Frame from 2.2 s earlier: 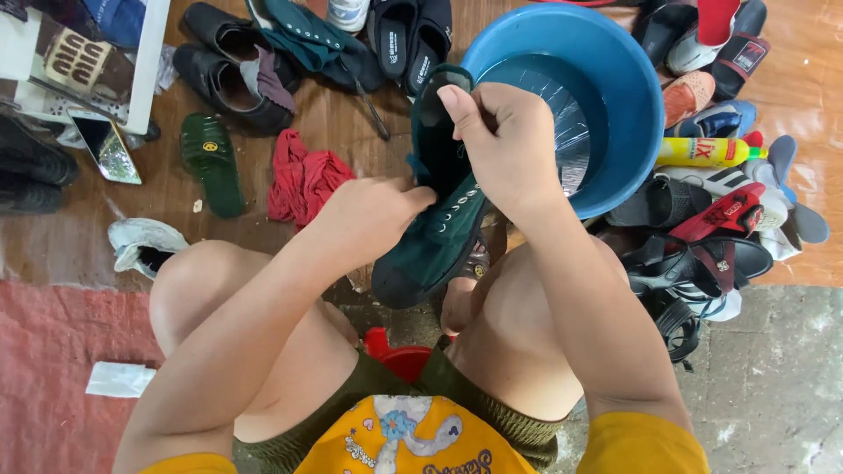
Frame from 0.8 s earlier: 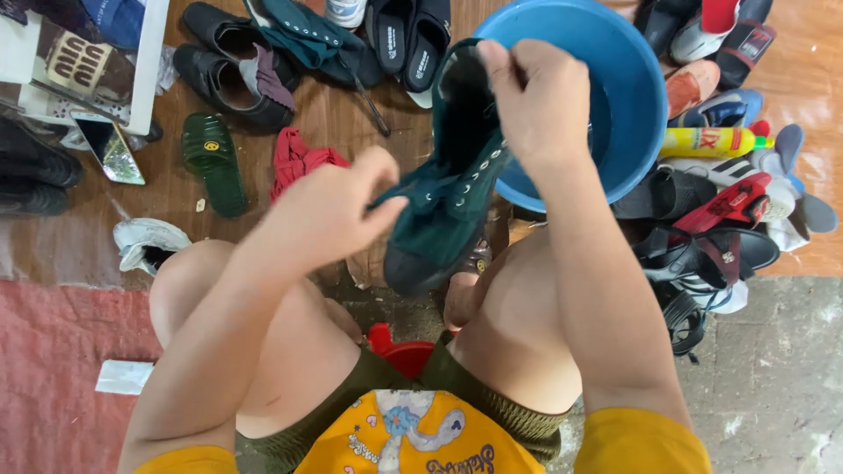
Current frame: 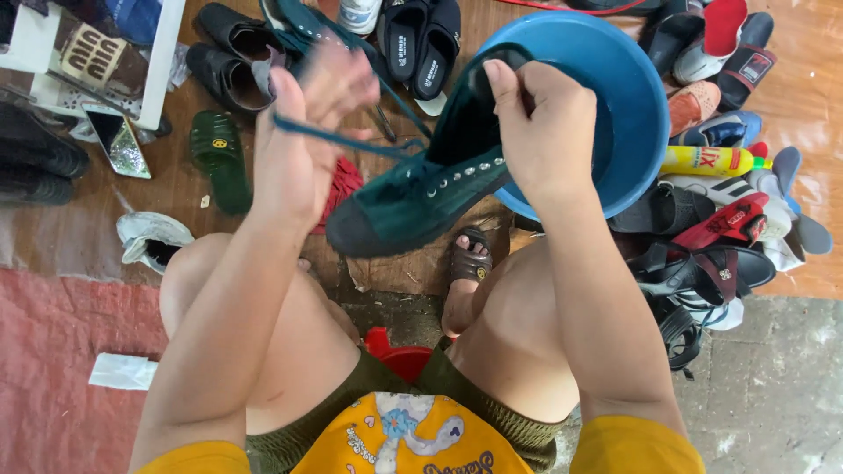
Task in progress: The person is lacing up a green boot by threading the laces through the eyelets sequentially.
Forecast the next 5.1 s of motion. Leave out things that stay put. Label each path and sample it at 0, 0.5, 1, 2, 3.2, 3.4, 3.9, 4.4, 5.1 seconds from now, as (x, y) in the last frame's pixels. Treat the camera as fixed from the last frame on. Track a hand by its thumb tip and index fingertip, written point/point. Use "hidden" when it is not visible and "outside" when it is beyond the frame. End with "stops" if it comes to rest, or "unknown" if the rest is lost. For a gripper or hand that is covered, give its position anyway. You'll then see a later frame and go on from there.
dark green canvas boot: (432, 171) (481, 186) (472, 194) (442, 219) (402, 164) (404, 170) (420, 149) (424, 177) (433, 154)
dark green shoelace: (349, 137) (465, 202) hidden hidden (346, 137) (362, 146) (343, 121) (361, 161) (358, 159)
left hand: (278, 75)/(354, 77) (425, 172)/(436, 160) (454, 189)/(451, 199) (457, 242)/(414, 234) (300, 87)/(230, 20) (334, 137)/(329, 118) (263, 99)/(254, 78) (308, 126)/(321, 112) (374, 260)/(327, 63)
right hand: (496, 64)/(518, 122) (514, 69)/(522, 128) (493, 83)/(520, 140) (463, 94)/(508, 141) (481, 65)/(508, 114) (469, 69)/(482, 116) (507, 52)/(526, 104) (479, 58)/(506, 108) (529, 35)/(523, 94)

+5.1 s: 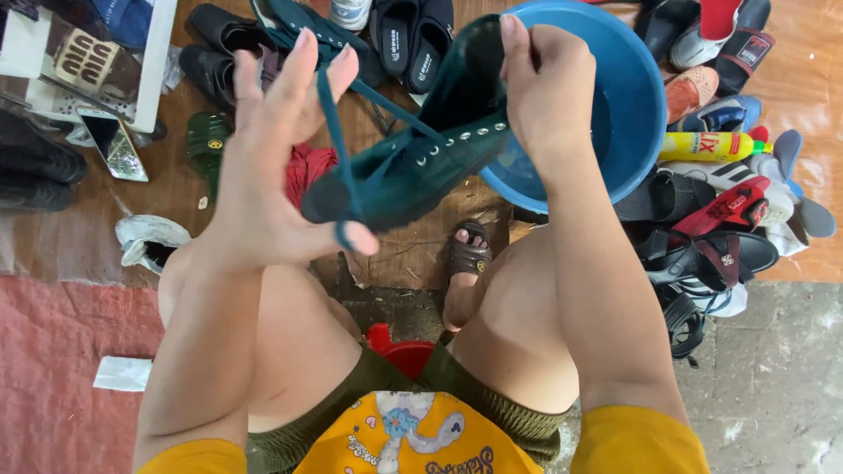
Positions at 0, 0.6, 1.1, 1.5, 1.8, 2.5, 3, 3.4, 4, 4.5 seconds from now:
dark green canvas boot: (421, 145) (434, 129) (448, 172) (452, 162) (466, 155) (467, 170) (471, 176) (459, 204) (434, 195) (440, 176)
dark green shoelace: (340, 147) (353, 147) (385, 187) (418, 246) (407, 226) (447, 213) (472, 222) hidden hidden hidden
left hand: (359, 249)/(305, 51) (390, 198)/(283, 30) (306, 237)/(361, 237) (442, 323)/(377, 338) (420, 345)/(367, 342) (457, 235)/(461, 217) (466, 224)/(465, 213) (457, 231)/(449, 236) (449, 227)/(440, 230) (419, 204)/(412, 199)
right hand: (513, 21)/(511, 82) (523, 12)/(519, 72) (503, 26)/(513, 79) (494, 34)/(505, 80) (517, 27)/(534, 79) (555, 42)/(528, 109) (553, 37)/(522, 107) (525, 37)/(515, 101) (467, 75)/(472, 127) (479, 81)/(490, 119)

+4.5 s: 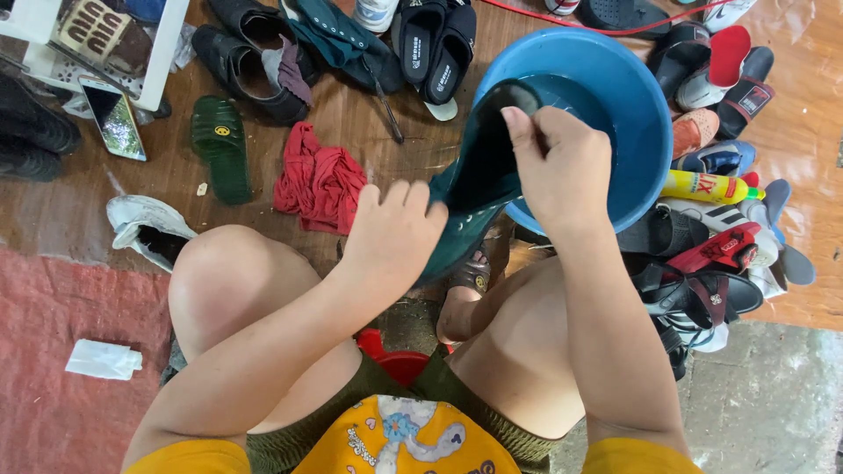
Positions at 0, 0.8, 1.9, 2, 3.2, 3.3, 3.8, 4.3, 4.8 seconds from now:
dark green canvas boot: (468, 198) (479, 202) (485, 212) (483, 211) (490, 205) (490, 204) (468, 204) (469, 202) (457, 181)
dark green shoelace: hidden (453, 190) (453, 209) (448, 209) (437, 209) (430, 202) (395, 190) (393, 193) (328, 162)
left hand: (442, 222)/(435, 216) (447, 188)/(448, 161) (456, 193)/(453, 206) (449, 183)/(454, 197) (436, 186)/(457, 209) (437, 180)/(444, 228) (390, 151)/(332, 179) (365, 136)/(406, 203) (264, 73)/(216, 96)
right hand: (520, 110)/(524, 148) (547, 104)/(541, 154) (556, 101)/(554, 148) (552, 104)/(551, 150) (544, 103)/(541, 142) (546, 104)/(544, 147) (541, 103)/(539, 146) (547, 97)/(541, 147) (559, 87)/(570, 153)

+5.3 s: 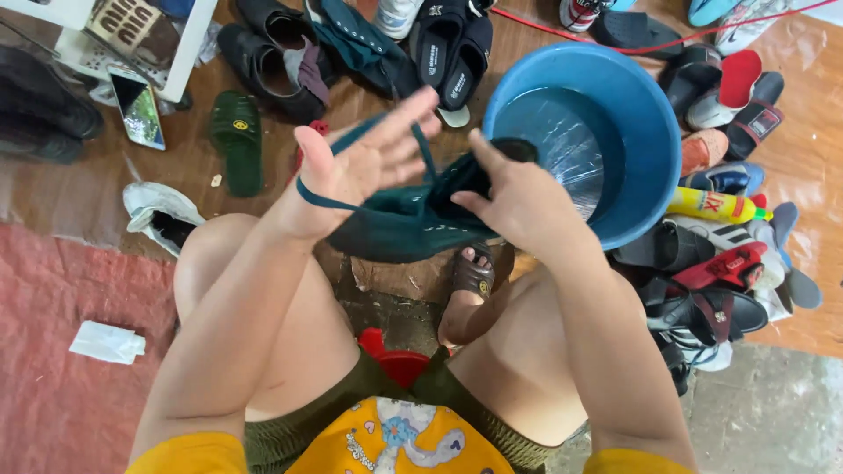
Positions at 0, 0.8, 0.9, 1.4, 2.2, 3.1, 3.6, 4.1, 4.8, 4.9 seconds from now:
dark green canvas boot: (421, 213) (448, 190) (454, 193) (454, 200) (443, 195) (415, 220) (392, 229) (387, 240) (395, 220) (391, 222)
dark green shoelace: (336, 198) (353, 168) (358, 183) (387, 183) (438, 182) (402, 185) (392, 195) (426, 209) (399, 189) (395, 184)
left hand: (297, 141)/(421, 97) (358, 171)/(332, 163) (355, 188)/(331, 168) (439, 190)/(441, 192) (437, 180)/(449, 166) (399, 148)/(399, 140) (382, 146)/(394, 128) (422, 159)/(428, 157) (398, 139)/(409, 148) (385, 132)/(402, 138)
right hand: (456, 186)/(474, 134) (487, 159)/(502, 170) (499, 155)/(508, 163) (491, 153)/(498, 163) (500, 142)/(508, 148) (445, 201)/(451, 135) (404, 222)/(395, 210) (436, 193)/(431, 219) (424, 250)/(436, 209) (412, 255)/(402, 206)

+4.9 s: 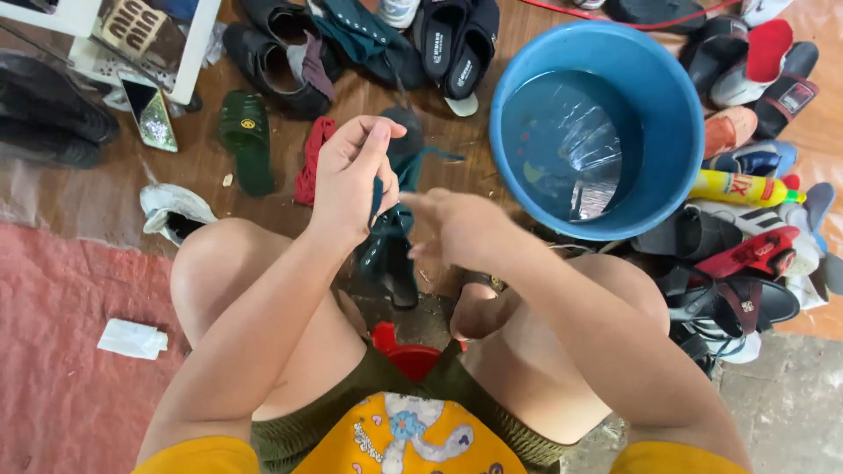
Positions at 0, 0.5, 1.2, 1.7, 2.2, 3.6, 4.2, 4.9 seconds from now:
dark green canvas boot: (393, 217) (393, 234) (416, 203) (421, 221) (399, 243) (432, 176) (421, 177) (444, 175)
dark green shoelace: (395, 178) (397, 166) (401, 147) (417, 162) (372, 200) (429, 122) (409, 119) (296, 101)
left hand: (382, 124)/(401, 130) (377, 128)/(392, 133) (374, 99)/(398, 105) (380, 104)/(407, 111) (360, 105)/(364, 122) (416, 168)/(414, 169) (393, 144)/(388, 158) (268, 73)/(243, 56)
right hand: (418, 250)/(407, 200) (420, 184)/(412, 193) (388, 250)/(432, 256) (442, 234)/(446, 235) (426, 238)/(430, 241) (485, 188)/(463, 168) (478, 185)/(458, 169) (508, 164)/(481, 155)

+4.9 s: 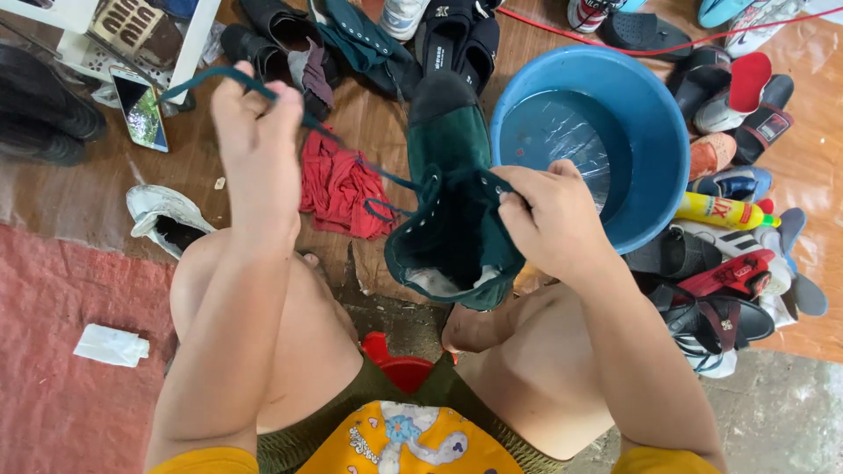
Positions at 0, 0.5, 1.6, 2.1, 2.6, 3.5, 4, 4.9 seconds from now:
dark green canvas boot: (450, 198) (448, 192) (458, 221) (449, 179) (452, 213) (421, 189) (408, 179) (336, 151)
dark green shoelace: (310, 121) (418, 179) (449, 194) (480, 161) (446, 188) (557, 165) (509, 189) (566, 149)
left hand: (285, 94)/(258, 74) (448, 189)/(407, 210) (424, 209)/(426, 200) (398, 189)/(401, 178) (420, 202)/(419, 195) (365, 197)/(367, 195) (327, 188)/(344, 186) (226, 160)/(246, 162)
right hand: (514, 190)/(487, 180) (509, 198)/(492, 174) (473, 197)/(473, 190) (567, 172)/(569, 126) (458, 185)/(455, 177) (643, 117)/(634, 127) (497, 200)/(479, 179) (643, 169)/(637, 181)

